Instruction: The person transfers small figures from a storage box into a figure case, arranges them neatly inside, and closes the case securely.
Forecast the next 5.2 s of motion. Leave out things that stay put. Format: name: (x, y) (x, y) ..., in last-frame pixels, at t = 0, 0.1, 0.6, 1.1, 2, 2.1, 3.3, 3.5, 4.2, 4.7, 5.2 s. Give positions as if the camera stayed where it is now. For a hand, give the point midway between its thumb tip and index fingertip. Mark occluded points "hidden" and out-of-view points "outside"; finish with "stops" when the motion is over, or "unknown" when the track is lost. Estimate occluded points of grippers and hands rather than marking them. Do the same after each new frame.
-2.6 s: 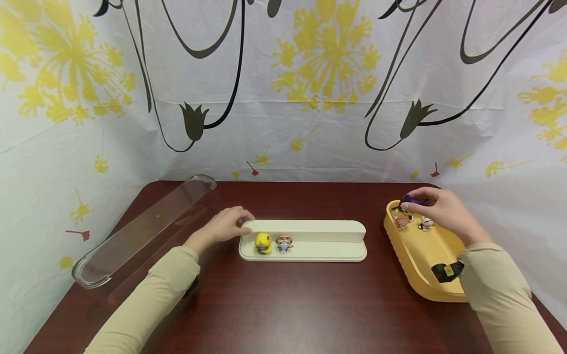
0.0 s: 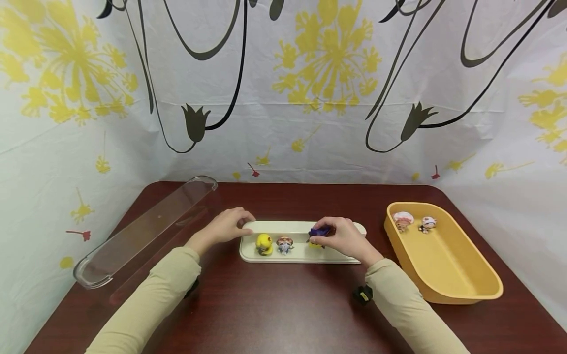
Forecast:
purple and yellow figure: (317, 236) (315, 238) (309, 243) stops
right hand: (317, 236) (314, 238) (309, 243) (306, 242) (309, 238) (311, 237) (378, 182) (393, 179) (419, 190) (420, 203) (416, 210)

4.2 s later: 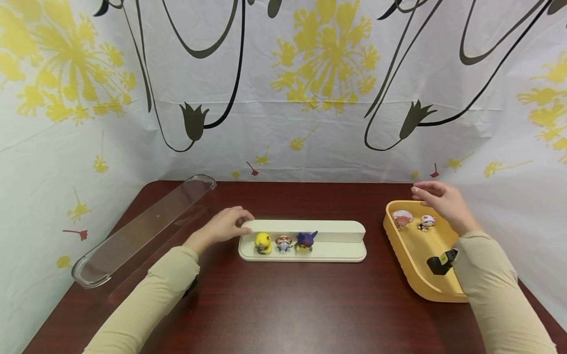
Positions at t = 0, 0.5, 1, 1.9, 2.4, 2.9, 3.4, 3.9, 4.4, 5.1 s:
pink figure with white hat: (402, 218) (402, 218) (402, 218) (402, 217) (403, 218) (402, 218) (404, 218) (408, 212) (408, 202) (393, 197)
right hand: (418, 188) (419, 202) (415, 209) (411, 216) (409, 216) (406, 216) (410, 216) (415, 209) (417, 200) (399, 197)

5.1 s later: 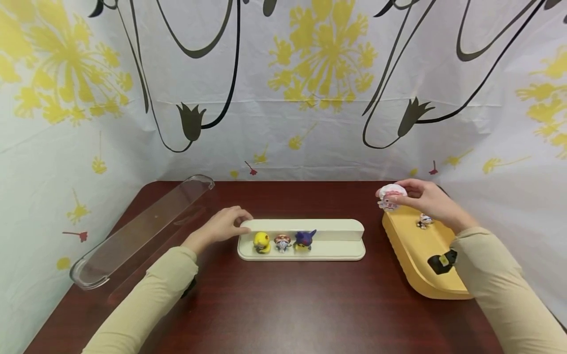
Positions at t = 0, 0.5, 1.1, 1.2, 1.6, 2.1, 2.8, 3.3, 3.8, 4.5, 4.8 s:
pink figure with white hat: (391, 196) (368, 204) (344, 223) (340, 227) (335, 235) (331, 240) stops
right hand: (397, 195) (374, 201) (348, 221) (344, 225) (338, 234) (335, 238) (333, 240) (334, 239) (347, 230) (389, 196) (406, 189)

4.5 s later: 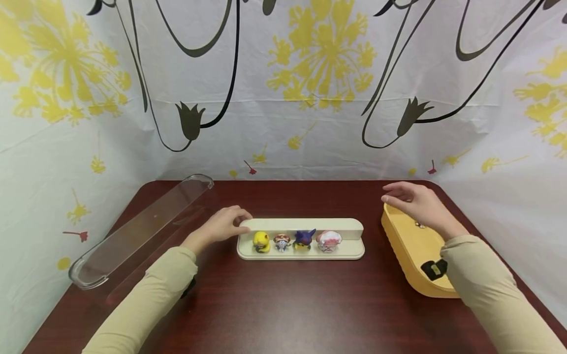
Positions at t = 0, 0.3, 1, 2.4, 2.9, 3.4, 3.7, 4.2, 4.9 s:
small white and blue figure: (419, 224) (419, 224) (419, 224) (419, 224) (422, 220) (419, 222) (421, 222) (418, 219) (412, 207)
right hand: (388, 195) (405, 189) (425, 192) (430, 207) (427, 211) (426, 216) (425, 217) (422, 216) (415, 203)

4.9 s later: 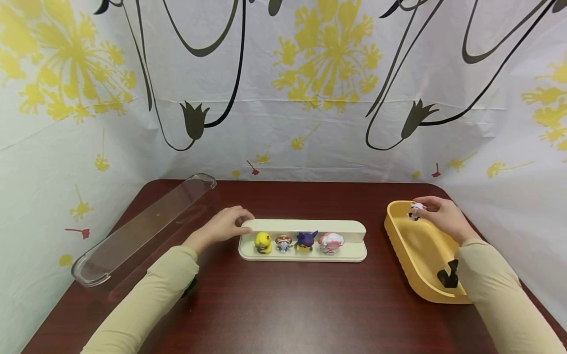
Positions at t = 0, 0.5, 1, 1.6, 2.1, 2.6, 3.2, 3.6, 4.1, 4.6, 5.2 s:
small white and blue figure: (416, 210) (407, 202) (389, 201) (364, 215) (359, 228) (359, 238) (356, 244) stops
right hand: (419, 206) (409, 199) (392, 199) (367, 213) (361, 226) (361, 236) (357, 243) (357, 243) (356, 243) (357, 243) (363, 238)

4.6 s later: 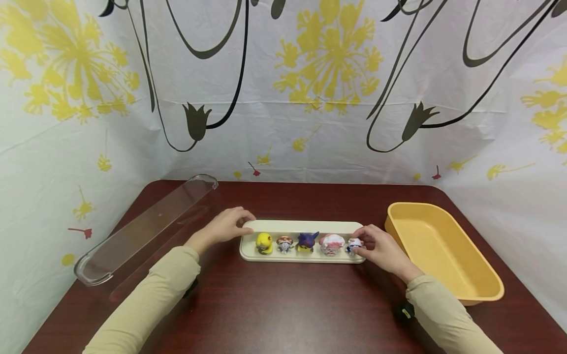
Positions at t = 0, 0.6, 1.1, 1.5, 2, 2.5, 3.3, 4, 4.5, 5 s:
left hand: (259, 227) (259, 227) (259, 227) (260, 227) (259, 227) (252, 220) (170, 214) (155, 233) (156, 233) (159, 238)
right hand: (358, 244) (364, 239) (370, 241) (370, 252) stops

